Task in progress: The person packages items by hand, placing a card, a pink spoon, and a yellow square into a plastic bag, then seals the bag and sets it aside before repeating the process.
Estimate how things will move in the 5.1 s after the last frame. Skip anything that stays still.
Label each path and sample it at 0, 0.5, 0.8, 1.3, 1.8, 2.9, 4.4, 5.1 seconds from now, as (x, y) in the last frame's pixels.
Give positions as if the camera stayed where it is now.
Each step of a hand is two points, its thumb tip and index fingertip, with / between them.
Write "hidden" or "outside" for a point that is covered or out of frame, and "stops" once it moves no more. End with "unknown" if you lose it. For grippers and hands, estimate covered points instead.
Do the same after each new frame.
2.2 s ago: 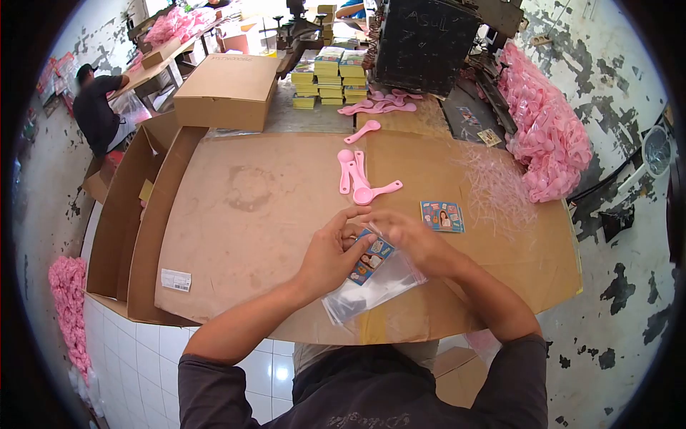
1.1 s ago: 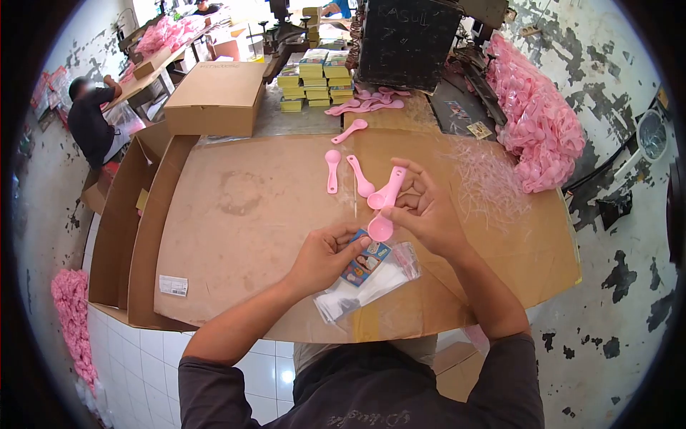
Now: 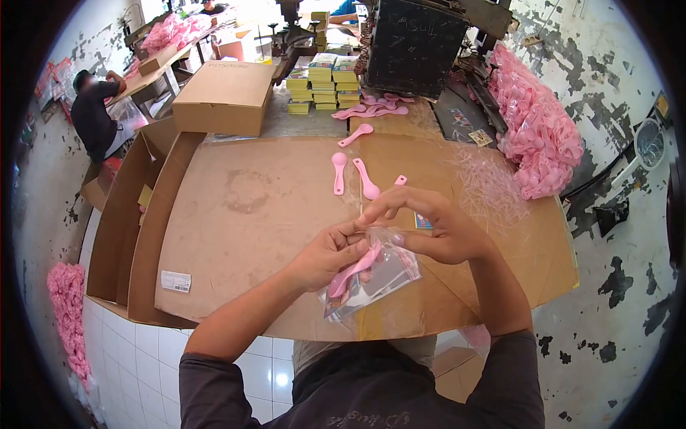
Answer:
blue picture card with yellow back: (345, 285) (350, 281) (353, 278) (359, 273) (362, 279) (367, 263) (379, 267) (378, 250)
pink plastic spoon: (354, 271) (381, 245) (375, 227) (362, 241) hidden (366, 242) (380, 241) (376, 228)
clear plastic bag: (359, 265) (381, 240) (374, 227) (361, 259) (364, 266) (367, 254) (380, 261) (376, 242)
left hand: (367, 244)/(382, 232) (367, 246)/(378, 214) (374, 249)/(370, 207) (363, 231)/(365, 204) (372, 250)/(370, 215) (364, 227)/(368, 216) (364, 232)/(372, 227) (366, 231)/(372, 217)
right hand: (390, 238)/(380, 228) (398, 221)/(395, 209) (394, 219)/(388, 200) (396, 208)/(394, 194) (382, 206)/(384, 196) (384, 241)/(378, 221) (398, 237)/(391, 230) (393, 238)/(383, 225)

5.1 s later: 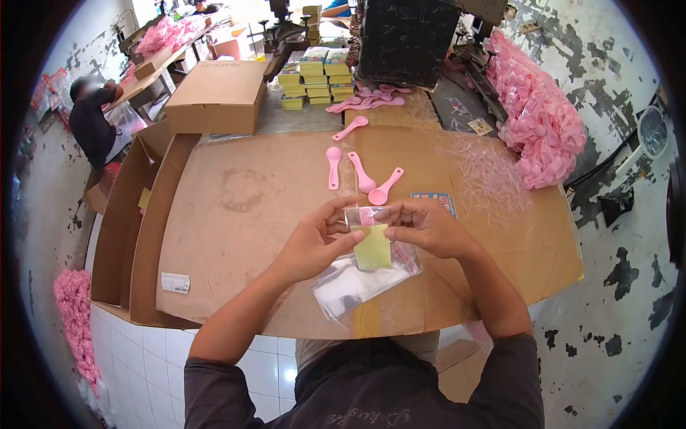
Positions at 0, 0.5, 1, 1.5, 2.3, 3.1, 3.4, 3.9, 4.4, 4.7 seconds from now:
blue picture card with yellow back: (372, 247) (134, 127) hidden hidden hidden hidden hidden hidden hidden hidden
blue picture card with yellow back: (434, 205) (434, 205) (432, 208) (409, 238) (407, 230) (406, 216) (408, 208) (383, 237) (355, 248) (352, 245)
pink plastic spoon: (368, 224) (135, 145) hidden hidden hidden hidden hidden hidden hidden hidden
pink plastic spoon: (386, 187) (386, 187) (386, 187) (386, 187) (386, 187) (386, 187) (386, 187) (386, 187) (383, 193) (393, 202)
clear plastic bag: (370, 238) (135, 133) hidden hidden hidden hidden hidden hidden hidden hidden
clear plastic bag: hidden (367, 275) (367, 275) (366, 260) (368, 227) (370, 254) (368, 255) (374, 250) (364, 242) (362, 240)
left hand: (359, 227)/(365, 212) (172, 160)/(181, 144) (364, 254)/(358, 239) (374, 252)/(366, 234) (355, 226)/(352, 204) (374, 247)/(377, 242) (372, 242)/(374, 247) (373, 248)/(372, 246) (360, 229)/(362, 229) (359, 228)/(360, 226)
right hand: (387, 234)/(377, 220) (440, 197)/(438, 182) (442, 205)/(443, 196) (414, 232)/(411, 222) (416, 225)/(409, 212) (420, 211)/(415, 198) (423, 205)/(422, 190) (396, 223)/(393, 208) (392, 194)/(387, 180) (402, 210)/(396, 202)

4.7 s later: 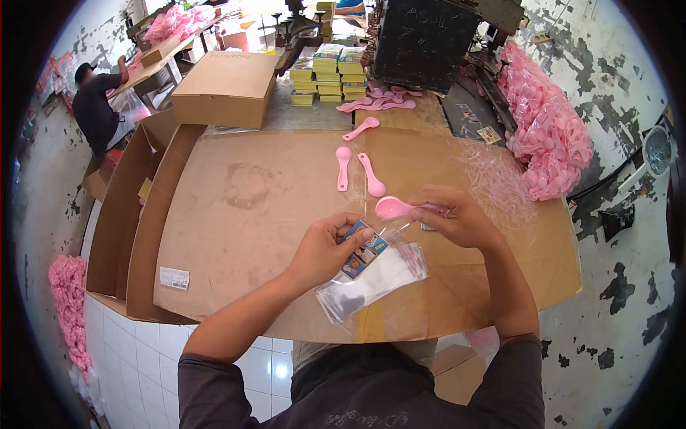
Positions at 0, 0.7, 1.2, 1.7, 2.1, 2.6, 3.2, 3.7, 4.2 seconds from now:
blue picture card with yellow back: (362, 250) (366, 261) (369, 281) (372, 267) (374, 254) (373, 262) (375, 263) (369, 250) (377, 249)
pink plastic spoon: (405, 208) (408, 236) (367, 270) (393, 228) (375, 273) hidden hidden hidden hidden
clear plastic bag: (370, 245) (368, 260) (369, 272) (387, 236) (374, 256) (372, 257) (374, 262) (368, 247) (377, 251)
left hand: (369, 233)/(370, 231) (377, 244)/(380, 236) (375, 250)/(386, 253) (376, 252)/(383, 211) (368, 231)/(377, 216) (366, 227)/(375, 205) (371, 240)/(373, 204) (359, 216)/(366, 201) (366, 223)/(372, 212)
right hand: (414, 217)/(408, 209) (413, 236)/(410, 232) (418, 210)/(379, 198) (410, 220)/(408, 211) (401, 206)/(398, 191) (396, 216)/(394, 202) (410, 182)/(416, 172) (517, 180)/(513, 160) (391, 235)/(382, 221)

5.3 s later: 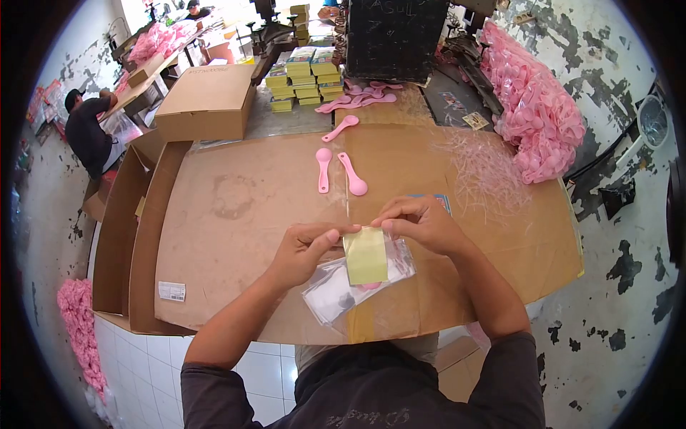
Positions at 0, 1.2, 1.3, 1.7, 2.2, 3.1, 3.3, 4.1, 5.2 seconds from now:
blue picture card with yellow back: (366, 255) (159, 151) (137, 169) hidden hidden hidden hidden hidden hidden
blue picture card with yellow back: (431, 205) (431, 205) (431, 205) (425, 207) (403, 234) (391, 230) (379, 245) (334, 255) (325, 274)
pink plastic spoon: (368, 268) (175, 134) hidden hidden hidden hidden hidden hidden hidden
pink plastic spoon: (353, 175) (353, 175) (353, 175) (353, 175) (353, 175) (353, 175) (353, 175) (353, 168) (335, 274)
clear plastic bag: (366, 257) (163, 148) (137, 168) hidden hidden hidden hidden hidden hidden
clear plastic bag: hidden (360, 277) (360, 277) (360, 277) (357, 256) (363, 241) (367, 252) (348, 246) (344, 263)
left hand: (342, 239)/(355, 230) (150, 179)/(164, 157) (170, 174)/(181, 154) (365, 252)/(360, 236) (358, 245)/(356, 238) (353, 237)/(352, 218) (361, 250)/(362, 225) (338, 229)/(341, 212) (340, 233)/(354, 220)
right hand: (386, 229)/(375, 226) (431, 192)/(429, 176) (435, 201)/(433, 185) (434, 204)/(436, 192) (420, 227)/(418, 222) (401, 226)/(398, 212) (385, 239)/(380, 222) (355, 174)/(351, 163) (357, 214)/(341, 209)

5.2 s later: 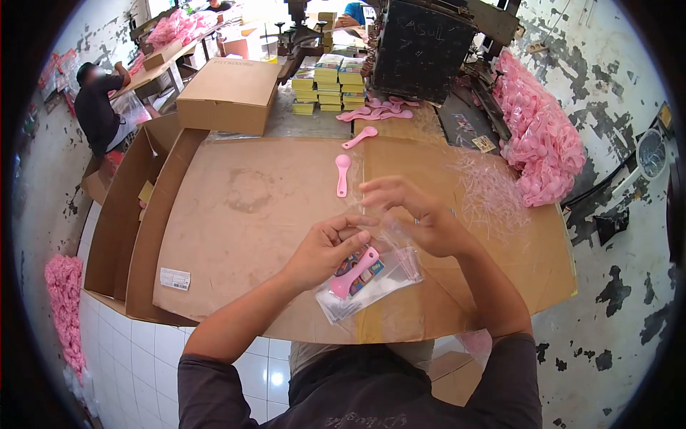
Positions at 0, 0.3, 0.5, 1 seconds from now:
pink plastic spoon: (355, 272) (375, 248) (383, 238) hidden
clear plastic bag: (362, 264) (374, 246) (379, 238) (369, 263)
left hand: (365, 234)/(377, 223) (362, 232)/(365, 199) (375, 255)/(378, 211) (368, 244)/(366, 211)
right hand: (387, 216)/(374, 211) (402, 225)/(399, 214) (400, 218)/(404, 208) (378, 224)/(378, 210)

